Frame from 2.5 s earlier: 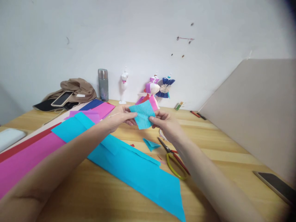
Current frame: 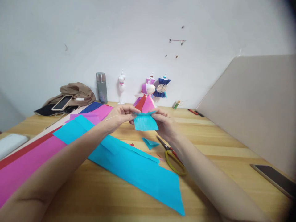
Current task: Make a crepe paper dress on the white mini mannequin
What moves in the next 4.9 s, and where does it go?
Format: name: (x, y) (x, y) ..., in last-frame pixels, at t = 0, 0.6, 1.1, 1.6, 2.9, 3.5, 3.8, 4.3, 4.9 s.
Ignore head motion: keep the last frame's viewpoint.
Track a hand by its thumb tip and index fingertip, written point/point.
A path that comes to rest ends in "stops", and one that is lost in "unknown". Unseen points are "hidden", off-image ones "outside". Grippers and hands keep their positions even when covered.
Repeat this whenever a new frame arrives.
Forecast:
small turquoise crepe paper piece: (145, 121) (141, 127) (138, 126) (138, 119) (140, 116) (138, 121) (139, 122) (140, 123) (140, 130)
left hand: (141, 117)/(141, 114) (142, 119)/(140, 120) (141, 115)/(141, 120) (140, 116)/(136, 119) (133, 115)/(132, 113) (133, 122)/(136, 119) (135, 123)/(139, 120) (135, 123)/(137, 125) (143, 128)/(141, 127)
right hand: (150, 115)/(149, 115) (146, 117)/(145, 121) (141, 119)/(146, 124) (149, 113)/(148, 110) (145, 117)/(145, 111) (144, 119)/(142, 115) (144, 119)/(143, 113) (146, 118)/(147, 117) (143, 122)/(144, 120)

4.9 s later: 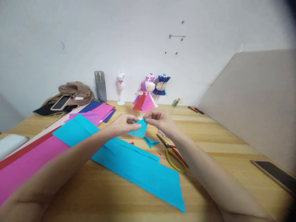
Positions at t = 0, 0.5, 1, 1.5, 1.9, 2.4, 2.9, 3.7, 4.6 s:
small turquoise crepe paper piece: (140, 128) (141, 130) (143, 127) (143, 128) (139, 126) (135, 125) (136, 124) (133, 113) (122, 101)
left hand: (143, 126)/(141, 126) (145, 129)/(137, 134) (131, 142)/(129, 140) (138, 133)/(131, 137) (143, 123)/(137, 126) (140, 118)/(136, 121) (139, 116)/(137, 121) (134, 111)/(126, 117) (123, 98)/(113, 105)
right hand: (143, 121)/(144, 119) (142, 120)/(144, 122) (144, 116)/(149, 121) (143, 118)/(147, 122) (141, 117)/(140, 122) (135, 126)/(140, 128) unknown

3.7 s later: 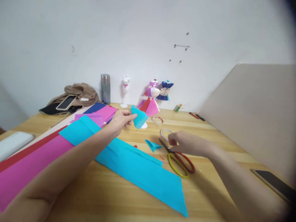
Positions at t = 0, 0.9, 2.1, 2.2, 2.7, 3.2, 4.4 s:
small turquoise crepe paper piece: (139, 117) (130, 105) (141, 117) (141, 117) (143, 117) (144, 118) (135, 108)
scissors with red and yellow handles: (174, 156) hidden (162, 122) (160, 124) (157, 126) (158, 127) (157, 125)
left hand: (140, 115)/(131, 120) (131, 102)/(121, 108) (141, 114)/(137, 121) (141, 114)/(136, 122) (142, 114)/(136, 122) (142, 109)/(135, 121) (132, 103)/(125, 112)

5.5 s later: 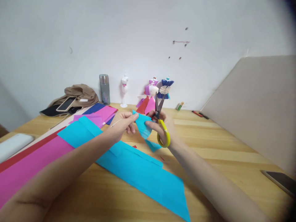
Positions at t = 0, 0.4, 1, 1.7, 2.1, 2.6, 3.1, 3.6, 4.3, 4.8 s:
small turquoise crepe paper piece: (143, 125) (143, 126) (139, 120) (138, 121) (138, 121) (138, 121) (139, 122) (142, 126) stops
scissors with red and yellow handles: (160, 121) (160, 119) (162, 124) (159, 128) (159, 127) (159, 127) (157, 128) (155, 129) stops
left hand: (140, 113)/(135, 125) (141, 114)/(134, 123) (140, 116)/(135, 119) (140, 116)/(135, 119) (140, 116)/(136, 119) (140, 116)/(134, 119) (140, 117)/(136, 120) (142, 123)/(143, 121) stops
right hand: (143, 121)/(150, 117) (145, 120)/(151, 118) (150, 129)/(151, 120) (146, 131)/(150, 127) (145, 130)/(152, 128) (145, 129)/(158, 130) unknown

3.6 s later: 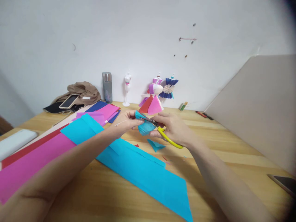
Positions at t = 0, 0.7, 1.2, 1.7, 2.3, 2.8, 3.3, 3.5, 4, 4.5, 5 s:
small turquoise crepe paper piece: (145, 125) (145, 125) (145, 125) (146, 129) (131, 110) (130, 113) (142, 128) (143, 129) (145, 130) (144, 130) (145, 126)
scissors with red and yellow handles: (160, 129) (158, 129) (159, 128) (158, 131) (155, 142) (153, 149) (151, 152) stops
left hand: (146, 122)/(146, 120) (147, 122)/(145, 122) (147, 121)/(145, 121) (149, 127)/(148, 126) (133, 106)/(128, 108) (133, 108)/(126, 110) (144, 123)/(139, 124) (147, 124)/(140, 126) (138, 109)/(137, 119) (140, 106)/(138, 118) (147, 125)/(137, 130)

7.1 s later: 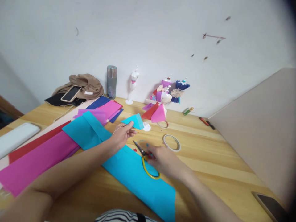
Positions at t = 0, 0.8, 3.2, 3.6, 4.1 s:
small turquoise crepe paper piece: (135, 121) (145, 137) (132, 131) stops
scissors with red and yellow handles: (146, 158) (160, 148) (153, 146) stops
left hand: (138, 120)/(131, 127) (137, 137)/(148, 133) (139, 129)/(134, 133) stops
right hand: (152, 159)/(147, 158) (160, 151)/(155, 141) (152, 150)/(141, 143) (151, 149)/(141, 146) (148, 147)/(139, 146)

